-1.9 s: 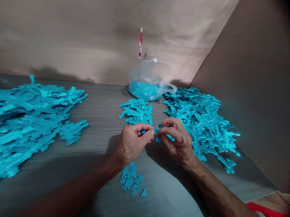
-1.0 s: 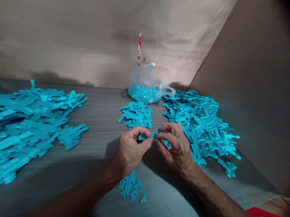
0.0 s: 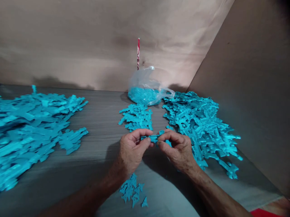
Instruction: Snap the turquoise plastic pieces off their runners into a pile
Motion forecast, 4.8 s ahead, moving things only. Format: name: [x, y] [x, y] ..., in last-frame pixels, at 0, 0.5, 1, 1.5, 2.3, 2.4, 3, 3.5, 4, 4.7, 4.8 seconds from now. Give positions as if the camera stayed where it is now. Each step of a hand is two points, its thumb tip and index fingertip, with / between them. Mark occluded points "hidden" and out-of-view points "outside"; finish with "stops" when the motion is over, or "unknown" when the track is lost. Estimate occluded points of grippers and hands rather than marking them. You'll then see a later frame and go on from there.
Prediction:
turquoise plastic toy gun piece: [153, 139] [152, 139] [152, 140] [153, 141] [156, 143] [156, 143] [157, 142] [155, 145] [153, 138] [154, 140] [155, 140]
left hand: [153, 139]/[152, 134] [152, 138]/[154, 134] [153, 141]/[154, 135] [151, 142]/[155, 139] [154, 145]/[156, 142] [153, 145]/[155, 142] [152, 145]/[157, 142] [150, 145]/[156, 143] [152, 140]/[151, 136] [150, 143]/[152, 143] [152, 143]/[152, 142]
right hand: [161, 143]/[159, 145] [161, 144]/[159, 147] [159, 144]/[160, 146] [161, 145]/[160, 146] [162, 146]/[165, 143] [162, 146]/[165, 144] [162, 145]/[169, 136] [160, 147]/[165, 136] [160, 146]/[161, 144] [159, 145]/[157, 147] [159, 145]/[158, 148]

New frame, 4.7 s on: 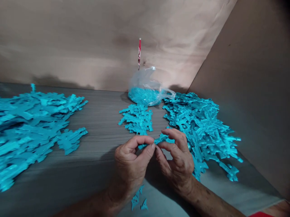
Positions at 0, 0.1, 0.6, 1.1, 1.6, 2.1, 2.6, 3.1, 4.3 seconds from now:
turquoise plastic toy gun piece: [155, 141] [155, 142] [158, 141] [157, 140] [157, 144] [155, 143] [154, 145] [152, 141] [137, 124]
left hand: [151, 144]/[152, 144] [152, 145]/[153, 143] [153, 144]/[155, 141] [154, 147]/[154, 138] [157, 145]/[154, 139] [152, 146]/[151, 143] [152, 150]/[155, 142] [150, 142]/[150, 138] [132, 127]/[132, 115]
right hand: [160, 146]/[158, 149] [160, 146]/[159, 149] [168, 146]/[170, 145] [162, 144]/[164, 133] [162, 142]/[160, 133] [157, 147]/[157, 135] [158, 149]/[155, 141] [156, 143]/[154, 135] [144, 128]/[139, 124]

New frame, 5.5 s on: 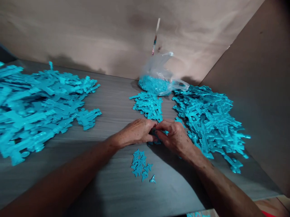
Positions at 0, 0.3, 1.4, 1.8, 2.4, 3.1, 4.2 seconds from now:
turquoise plastic toy gun piece: [155, 133] [160, 132] [157, 129] [154, 124] [155, 123] [153, 124] [158, 121]
small turquoise triangular plastic part: hidden hidden hidden hidden hidden [156, 131] [163, 123]
left hand: [156, 138]/[157, 134] [155, 137]/[158, 132] [153, 125]/[157, 121] [152, 127]/[155, 122] [155, 128]/[158, 120] [152, 119]/[152, 114] [159, 126]/[160, 123]
right hand: [159, 133]/[155, 133] [149, 155]/[151, 159] [146, 162]/[146, 166] [144, 162]/[145, 167] [144, 164]/[148, 169] [158, 130]/[158, 132] [166, 123]/[165, 124]

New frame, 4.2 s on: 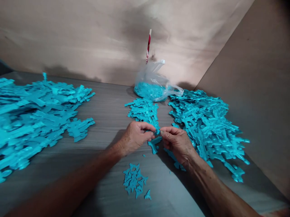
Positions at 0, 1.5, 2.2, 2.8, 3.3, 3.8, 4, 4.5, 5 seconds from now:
turquoise plastic toy gun piece: [153, 129] [154, 131] [155, 132] [156, 130] [158, 132] [157, 131] [156, 130] stops
left hand: [154, 134]/[155, 132] [152, 135]/[155, 128] [153, 135]/[158, 131] [151, 135]/[159, 130] [154, 137]/[160, 131] [153, 134]/[160, 128] [152, 134]/[159, 125] [154, 133]/[156, 127] [154, 133]/[159, 126]
right hand: [160, 131]/[160, 132] [159, 136]/[159, 138] [159, 136]/[160, 139] [161, 135]/[159, 136] [165, 138]/[161, 138] [163, 136]/[162, 137] [163, 135]/[162, 137] [162, 136]/[161, 135] [159, 136]/[163, 131]

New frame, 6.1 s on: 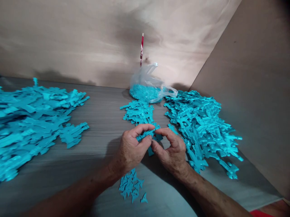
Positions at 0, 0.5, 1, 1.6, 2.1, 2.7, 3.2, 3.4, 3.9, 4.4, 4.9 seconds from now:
turquoise plastic toy gun piece: [149, 133] [153, 134] [154, 136] [138, 120] hidden hidden hidden hidden hidden hidden hidden
turquoise plastic toy gun piece: [150, 149] hidden hidden [151, 146] [151, 144] [149, 132] [145, 131] [145, 130] [147, 131] [149, 129] [151, 129]
small turquoise triangular plastic part: hidden hidden hidden hidden hidden hidden hidden hidden [141, 163] [151, 139] [153, 137]
left hand: [148, 136]/[154, 129] [148, 137]/[153, 133] [148, 140]/[153, 137] [135, 125]/[140, 117] [147, 153]/[150, 142] [142, 140]/[146, 141] [145, 134]/[144, 122] [145, 133]/[142, 122] [144, 130]/[140, 127] [145, 134]/[151, 134] [151, 136]/[152, 142]
right hand: [154, 140]/[156, 135] [159, 139]/[164, 133] [157, 138]/[157, 135] [159, 147]/[152, 141] [159, 145]/[154, 142] [153, 141]/[153, 135] [132, 192]/[133, 179] [137, 180]/[141, 183] [146, 163]/[141, 167] [153, 139]/[156, 138] [155, 137]/[157, 137]

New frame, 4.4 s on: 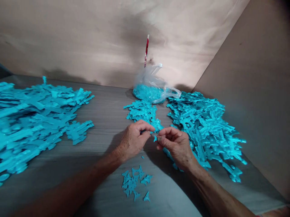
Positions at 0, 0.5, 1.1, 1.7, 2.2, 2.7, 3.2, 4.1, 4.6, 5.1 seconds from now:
turquoise plastic toy gun piece: [153, 128] [154, 128] [155, 128] [155, 127] [155, 134] [156, 136] [155, 136] [153, 136] [154, 131] [156, 132]
small turquoise triangular plastic part: [155, 138] [157, 137] [155, 135] [162, 131] [161, 130] [162, 131] [161, 132] [159, 135] hidden hidden
left hand: [148, 133]/[155, 133] [154, 135]/[155, 141] [155, 133]/[153, 139] [154, 136]/[156, 136] [149, 139]/[157, 132] [149, 141]/[157, 134] [152, 140]/[158, 134] [153, 139]/[158, 135] [154, 134]/[154, 131] [154, 136]/[156, 133]
right hand: [157, 138]/[159, 137] [159, 137]/[160, 137] [163, 137]/[156, 134] [167, 133]/[164, 132] [164, 138]/[164, 134] [165, 138]/[165, 136] [164, 139]/[163, 135] [165, 139]/[161, 139] [164, 137]/[163, 137] [163, 138]/[162, 138]

